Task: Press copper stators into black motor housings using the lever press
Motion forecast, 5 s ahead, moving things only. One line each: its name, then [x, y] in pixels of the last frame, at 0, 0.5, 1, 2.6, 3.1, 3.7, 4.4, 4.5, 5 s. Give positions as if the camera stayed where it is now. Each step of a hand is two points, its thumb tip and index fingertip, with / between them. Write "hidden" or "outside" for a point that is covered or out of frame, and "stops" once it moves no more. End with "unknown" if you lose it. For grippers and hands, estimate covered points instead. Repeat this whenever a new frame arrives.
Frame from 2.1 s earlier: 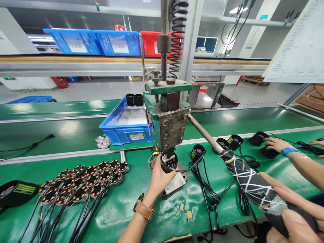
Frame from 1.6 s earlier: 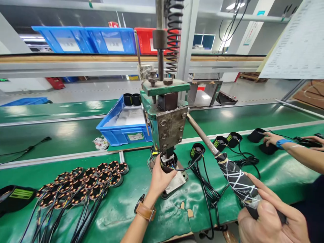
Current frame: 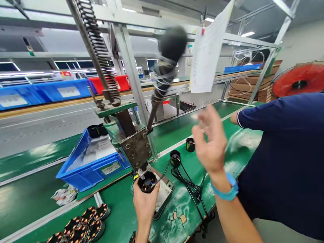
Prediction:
black motor housing with stator and cable: [147, 182] [177, 179] [187, 169] [186, 168] [183, 168] [183, 167] [192, 164] [197, 162] [194, 167]
left hand: [156, 180]/[143, 177] [187, 181]/[177, 170] [198, 173]/[188, 162] [195, 169]/[182, 159] [193, 169]/[183, 161] [192, 169]/[182, 161] [201, 166]/[191, 156] [205, 169]/[191, 157] outside
right hand: [194, 129]/[205, 109] [204, 184]/[202, 183] [207, 177]/[208, 176] [211, 161]/[209, 157] [208, 226]/[205, 224] [213, 181]/[212, 176] unknown

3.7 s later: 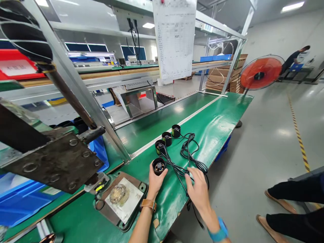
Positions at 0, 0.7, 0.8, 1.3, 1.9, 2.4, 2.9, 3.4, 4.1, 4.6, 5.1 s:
black motor housing with stator and cable: [159, 166] [167, 161] [172, 158] [169, 165] stops
black motor housing with stator and cable: hidden hidden hidden hidden hidden hidden hidden outside [124, 186] [119, 192] [119, 190]
left hand: [166, 168]/[157, 161] [174, 163]/[165, 154] [178, 166]/[166, 155] outside unknown

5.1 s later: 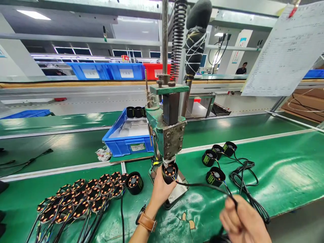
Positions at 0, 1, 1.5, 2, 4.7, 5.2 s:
black motor housing with stator and cable: [170, 172] [171, 173] [171, 173] [171, 170] [196, 158] [196, 158]
left hand: [175, 179]/[169, 167] [177, 178]/[169, 165] [177, 178]/[168, 163] [179, 172]/[168, 160] [122, 192]/[125, 178] [142, 196]/[139, 176]

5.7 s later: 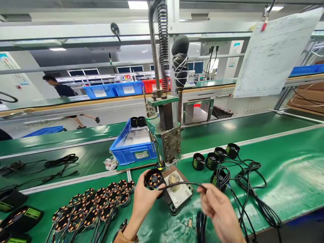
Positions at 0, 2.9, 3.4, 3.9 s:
press lever with wrapped black handle: [180, 73] hidden hidden [229, 177]
black motor housing with stator and cable: [154, 182] [174, 174] stops
left hand: [162, 183]/[151, 170] [180, 179]/[172, 167] [180, 176]/[172, 165] [180, 175]/[172, 164]

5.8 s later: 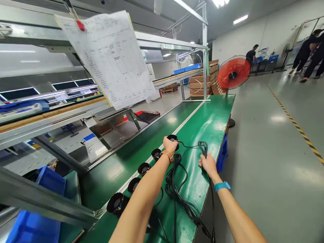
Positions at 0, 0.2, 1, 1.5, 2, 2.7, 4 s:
black motor housing with stator and cable: [173, 142] [172, 143] [171, 143] [171, 143] [171, 143] [171, 140] [193, 108]
black motor housing with stator and cable: [156, 155] [156, 155] [159, 156] [164, 150] [166, 149] [166, 145] [191, 114]
left hand: [177, 140]/[170, 136] [175, 139]/[171, 139] [162, 163]/[161, 145] [166, 154]/[168, 142] [168, 152]/[169, 144] [170, 149]/[169, 142] [191, 122]/[188, 116]
right hand: [201, 150]/[201, 153] [199, 156]/[201, 155] [199, 155]/[202, 157] [196, 158]/[200, 163] [173, 164]/[181, 161] [190, 184]/[190, 180] unknown

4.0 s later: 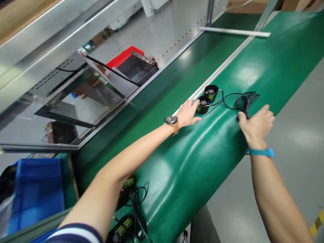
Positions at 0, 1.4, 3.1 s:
black motor housing with stator and cable: [211, 92] [208, 102] [208, 102]
black motor housing with stator and cable: [202, 105] [201, 112] [201, 112]
black motor housing with stator and cable: [128, 184] [145, 177] [167, 167]
black motor housing with stator and cable: [122, 197] [142, 193] [163, 180]
left hand: [197, 122]/[196, 105] [133, 195]/[143, 184] [156, 180]/[164, 174]

